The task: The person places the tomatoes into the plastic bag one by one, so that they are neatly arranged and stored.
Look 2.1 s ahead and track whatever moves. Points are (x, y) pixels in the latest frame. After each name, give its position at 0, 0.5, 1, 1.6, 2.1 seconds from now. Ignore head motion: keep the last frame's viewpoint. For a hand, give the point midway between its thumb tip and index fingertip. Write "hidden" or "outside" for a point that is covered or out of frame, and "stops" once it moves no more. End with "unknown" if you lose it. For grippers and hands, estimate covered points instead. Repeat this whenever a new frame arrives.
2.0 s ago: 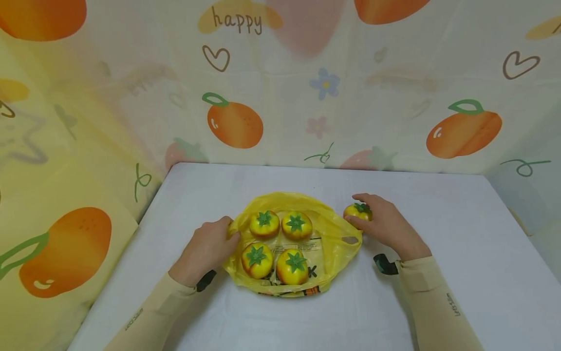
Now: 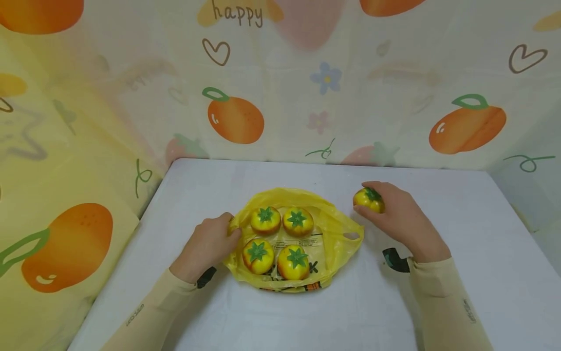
yellow tomato with green leaf top: (368, 202) (351, 207) (322, 228) (314, 235) (314, 237)
right hand: (352, 196) (335, 202) (306, 225) (299, 233) (298, 234)

